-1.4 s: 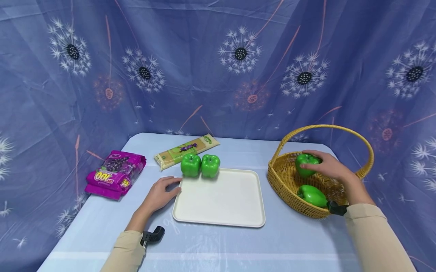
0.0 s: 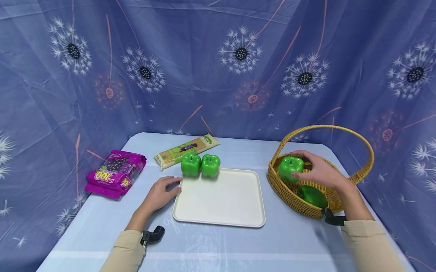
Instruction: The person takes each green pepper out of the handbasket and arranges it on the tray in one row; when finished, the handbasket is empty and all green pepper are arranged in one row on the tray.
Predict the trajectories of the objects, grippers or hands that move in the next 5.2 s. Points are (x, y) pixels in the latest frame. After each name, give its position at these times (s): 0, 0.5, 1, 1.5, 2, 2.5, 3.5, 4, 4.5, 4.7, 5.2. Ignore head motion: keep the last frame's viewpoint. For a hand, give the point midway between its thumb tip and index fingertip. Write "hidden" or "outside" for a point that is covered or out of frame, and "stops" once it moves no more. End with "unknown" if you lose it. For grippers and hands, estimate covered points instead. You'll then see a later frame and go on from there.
green bell pepper: (291, 168) (285, 168) (271, 170) (252, 167) (240, 169) (235, 169) (229, 168) stops
right hand: (293, 165) (290, 167) (276, 168) (256, 165) (243, 167) (238, 166) (233, 164) (233, 164) (233, 163) (236, 162) (249, 157)

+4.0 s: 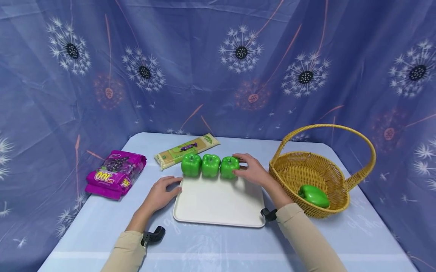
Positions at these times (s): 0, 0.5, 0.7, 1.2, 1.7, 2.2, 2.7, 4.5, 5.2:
green bell pepper: (314, 196) (314, 196) (314, 196) (314, 196) (314, 196) (314, 196) (314, 196) (310, 190) (305, 182)
right hand: (233, 164) (234, 163) (236, 161) (250, 157) (268, 161) (285, 166) (297, 181) (299, 182) (296, 174)

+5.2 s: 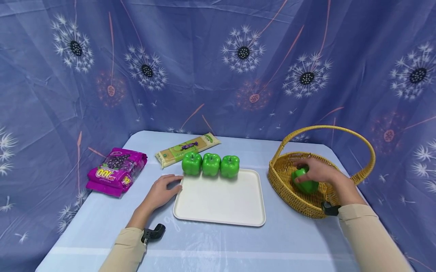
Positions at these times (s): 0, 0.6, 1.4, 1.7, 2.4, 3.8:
green bell pepper: (305, 181) (304, 177) (299, 170) (297, 168) (278, 168) (250, 171)
right hand: (296, 174) (295, 171) (295, 163) (294, 163) (276, 164) (249, 172)

